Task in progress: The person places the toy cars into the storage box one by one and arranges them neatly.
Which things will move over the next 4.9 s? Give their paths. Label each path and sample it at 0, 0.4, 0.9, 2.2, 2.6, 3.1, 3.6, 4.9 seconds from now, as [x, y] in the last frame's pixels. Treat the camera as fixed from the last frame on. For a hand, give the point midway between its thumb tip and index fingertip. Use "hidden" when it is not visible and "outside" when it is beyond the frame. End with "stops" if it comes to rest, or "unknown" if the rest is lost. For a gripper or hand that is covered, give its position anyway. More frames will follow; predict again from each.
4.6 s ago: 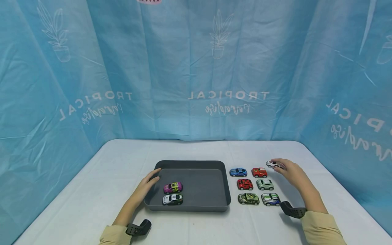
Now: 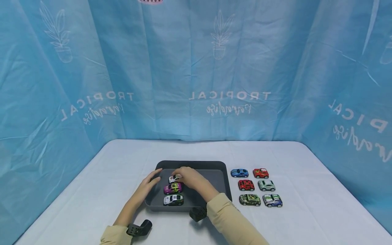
right hand: [175, 178] [178, 174] [183, 168] [205, 180] [218, 179] [244, 181] [262, 185] [267, 201]

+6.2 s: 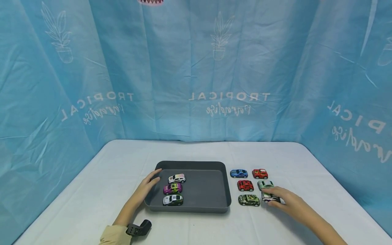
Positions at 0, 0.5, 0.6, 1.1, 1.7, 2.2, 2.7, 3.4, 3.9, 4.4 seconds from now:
white, green and blue toy car: [270, 196] [265, 194] [263, 194] [253, 191] [224, 188] [204, 192] [197, 197] stops
right hand: [265, 197] [260, 195] [258, 195] [249, 191] [220, 189] [200, 193] [192, 198] [192, 201] [201, 192] [218, 183]

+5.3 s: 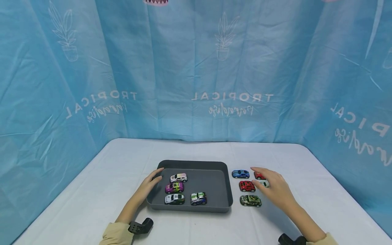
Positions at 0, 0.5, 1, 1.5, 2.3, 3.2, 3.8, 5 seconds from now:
mint green toy car: [265, 184] [265, 184] [267, 186] [268, 186] [265, 182] [234, 175] [204, 178] [196, 185]
right hand: [253, 175] [259, 178] [261, 185] [262, 187] [260, 182] [229, 174] [200, 178] [192, 183]

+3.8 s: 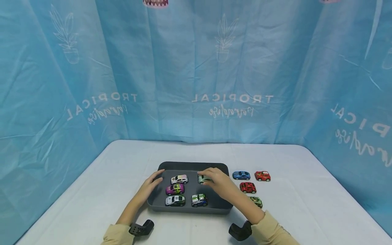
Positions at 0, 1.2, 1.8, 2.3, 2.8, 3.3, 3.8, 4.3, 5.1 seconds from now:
mint green toy car: [205, 179] [196, 186] stops
orange-red toy car with white marking: [263, 176] [263, 176] [263, 176] [263, 176] [263, 176] [263, 176] [263, 176] [263, 176] [261, 168]
right hand: [201, 179] [193, 185] [193, 186] [199, 179] [222, 163] [249, 158] [259, 172] [260, 176] [258, 169]

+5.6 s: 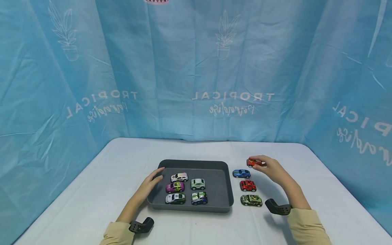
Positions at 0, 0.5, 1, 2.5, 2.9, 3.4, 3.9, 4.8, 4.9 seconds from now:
orange-red toy car with white marking: [255, 163] [248, 160] [233, 159] [196, 173] stops
right hand: [252, 163] [246, 159] [230, 160] [194, 173] [194, 174] [196, 163] [210, 165] [246, 188] [249, 190]

